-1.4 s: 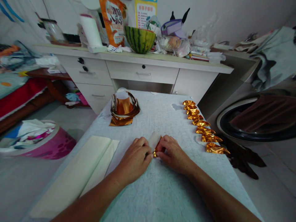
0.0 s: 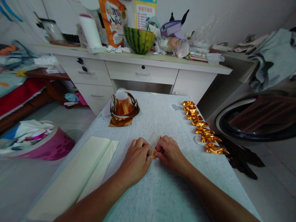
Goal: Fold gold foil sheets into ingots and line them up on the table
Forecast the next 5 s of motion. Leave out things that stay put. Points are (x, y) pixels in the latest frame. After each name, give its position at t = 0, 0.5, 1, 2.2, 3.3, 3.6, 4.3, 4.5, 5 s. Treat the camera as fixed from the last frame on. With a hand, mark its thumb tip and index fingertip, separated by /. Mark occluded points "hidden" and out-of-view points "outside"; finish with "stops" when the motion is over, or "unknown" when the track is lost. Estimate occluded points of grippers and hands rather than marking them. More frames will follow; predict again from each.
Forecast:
gold foil sheet with white backing: (155, 147) (155, 147) (156, 147) (157, 147) (156, 145) (157, 141) (152, 142) (149, 146) (146, 147)
left hand: (150, 156)/(151, 157) (150, 157)/(151, 156) (149, 157)/(151, 156) (150, 156)/(151, 155) (151, 155)/(150, 134) (150, 146)/(141, 126) (144, 138)/(143, 137) (142, 138)/(141, 130) (143, 139)/(148, 138)
right hand: (159, 153)/(158, 153) (158, 154)/(157, 153) (159, 155)/(157, 149) (163, 142)/(163, 141) (163, 142)/(162, 134) (164, 140)/(168, 138) (162, 143)/(165, 133) (163, 145)/(162, 139) (152, 167)/(148, 153)

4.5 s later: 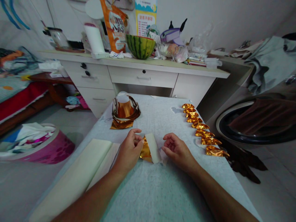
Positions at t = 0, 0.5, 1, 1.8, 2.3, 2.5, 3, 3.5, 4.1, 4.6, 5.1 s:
gold foil sheet with white backing: (150, 149) (147, 149) (149, 149) (152, 152) (153, 151) (154, 151) (155, 152) (153, 152) (152, 150) stops
left hand: (143, 141)/(142, 133) (144, 141)/(149, 140) (144, 143)/(150, 142) (142, 147)/(154, 143) (144, 151)/(153, 144) (147, 151)/(154, 147) (150, 151)/(158, 147) (150, 155)/(157, 148) (147, 156)/(150, 155) (148, 157)/(151, 158) (150, 159)/(150, 158)
right hand: (164, 148)/(163, 142) (153, 169)/(149, 155) (154, 166)/(149, 155) (163, 147)/(161, 147) (165, 147)/(162, 147) (166, 149)/(163, 145) (169, 151)/(160, 145) (160, 164)/(153, 162) (157, 157)/(155, 157) stops

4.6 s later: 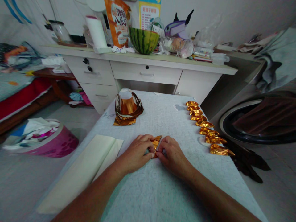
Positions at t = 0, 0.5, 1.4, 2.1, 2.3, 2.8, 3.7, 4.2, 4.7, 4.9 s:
left hand: (152, 153)/(154, 155) (153, 156)/(154, 155) (155, 155)/(153, 155) (153, 155)/(153, 155) (153, 155)/(153, 155) (152, 156)/(154, 155) (148, 152)/(154, 152) (151, 151)/(154, 153) (151, 149)/(152, 144) (150, 149)/(153, 147)
right hand: (159, 153)/(159, 154) (159, 153)/(160, 154) (160, 153)/(159, 151) (159, 153)/(158, 147) (161, 153)/(158, 141) (169, 152)/(164, 137) (169, 142)/(166, 143) (168, 144)/(164, 145) (167, 147)/(164, 145) (168, 147)/(166, 147)

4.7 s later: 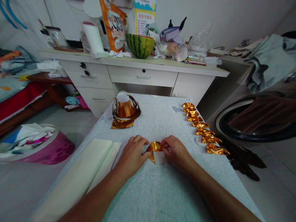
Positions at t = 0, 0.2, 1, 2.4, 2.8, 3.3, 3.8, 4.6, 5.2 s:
left hand: (149, 151)/(150, 147) (148, 152)/(150, 149) (146, 140)/(147, 140) (147, 144)/(150, 145) (147, 148)/(154, 148) (148, 149)/(155, 149) (149, 153)/(154, 152) (151, 157)/(153, 160) (151, 155)/(152, 158)
right hand: (165, 149)/(162, 147) (166, 149)/(163, 148) (163, 150)/(159, 138) (163, 154)/(154, 151) (161, 154)/(156, 153) (162, 158)/(158, 159) (157, 167)/(157, 161) (164, 159)/(159, 158) (162, 158)/(159, 157)

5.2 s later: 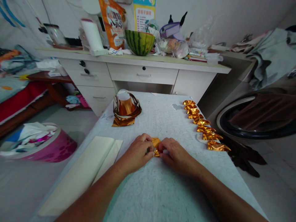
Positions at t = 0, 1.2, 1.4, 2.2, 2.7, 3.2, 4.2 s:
right hand: (163, 155)/(160, 153) (163, 151)/(160, 153) (162, 152)/(160, 153) (161, 155)/(159, 152) (156, 153)/(158, 151) (162, 155)/(159, 150) (164, 156)/(158, 150)

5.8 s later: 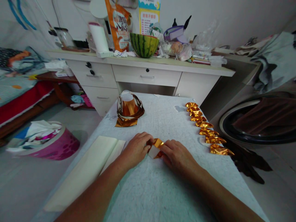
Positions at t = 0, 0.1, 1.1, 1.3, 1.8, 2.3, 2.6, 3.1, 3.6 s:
left hand: (148, 147)/(154, 145) (149, 147)/(153, 147) (146, 151)/(153, 151) (149, 154)/(154, 151) (151, 149)/(153, 152) (152, 147)/(151, 151) (153, 146)/(150, 150) (152, 146)/(150, 147) (151, 146)/(151, 146)
right hand: (164, 155)/(161, 153) (168, 152)/(164, 151) (166, 153)/(165, 155) (168, 151)/(164, 154) (169, 150)/(166, 152) (167, 147)/(167, 151) (165, 145)/(166, 149) stops

